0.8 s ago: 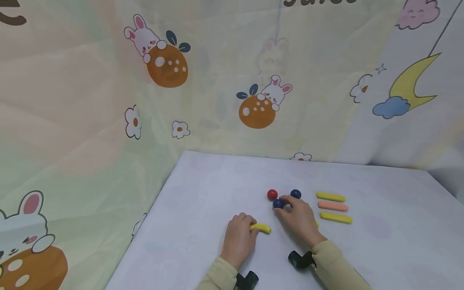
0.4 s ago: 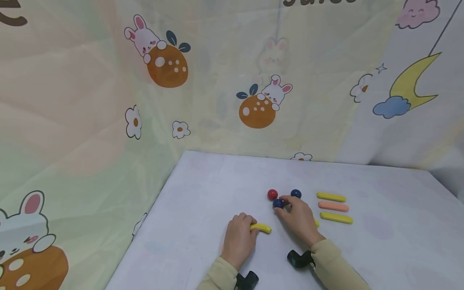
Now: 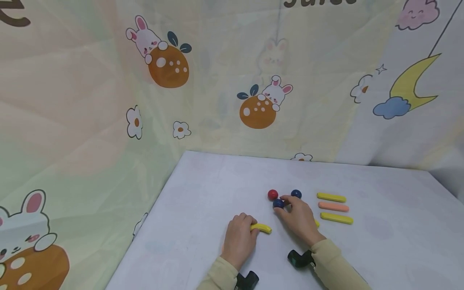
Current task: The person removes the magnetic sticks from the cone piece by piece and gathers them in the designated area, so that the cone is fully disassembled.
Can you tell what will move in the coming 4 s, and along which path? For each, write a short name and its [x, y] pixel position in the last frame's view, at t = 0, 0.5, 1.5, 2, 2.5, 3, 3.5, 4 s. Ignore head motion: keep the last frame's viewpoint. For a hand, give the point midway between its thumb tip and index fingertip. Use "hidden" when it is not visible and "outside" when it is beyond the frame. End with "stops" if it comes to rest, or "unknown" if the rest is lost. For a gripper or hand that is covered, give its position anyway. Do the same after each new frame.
yellow curved magnetic stick: [261, 228] [263, 227] [286, 230] [309, 232] stops
red magnetic ball: hidden hidden [259, 228] [259, 227] [263, 230] [280, 242] [287, 239] [297, 229]
left hand: [259, 229] [262, 228] [267, 231] [265, 229] [270, 232] [279, 239] [268, 235] [263, 233]
right hand: [280, 205] [273, 227] [293, 235] [316, 236] [318, 232] [286, 239] [286, 241] [297, 228]

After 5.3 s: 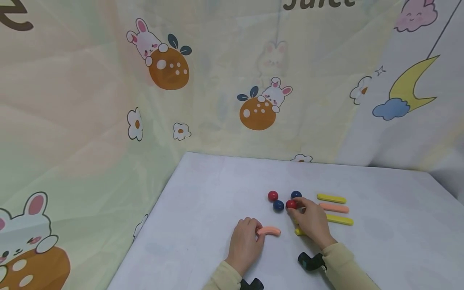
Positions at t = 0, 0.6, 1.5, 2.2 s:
pink curved magnetic stick: [269, 230] [269, 231] [269, 233] [300, 245]
left hand: [264, 233] [265, 233] [254, 223] [253, 223]
right hand: [294, 206] [297, 206] [274, 235] [305, 247]

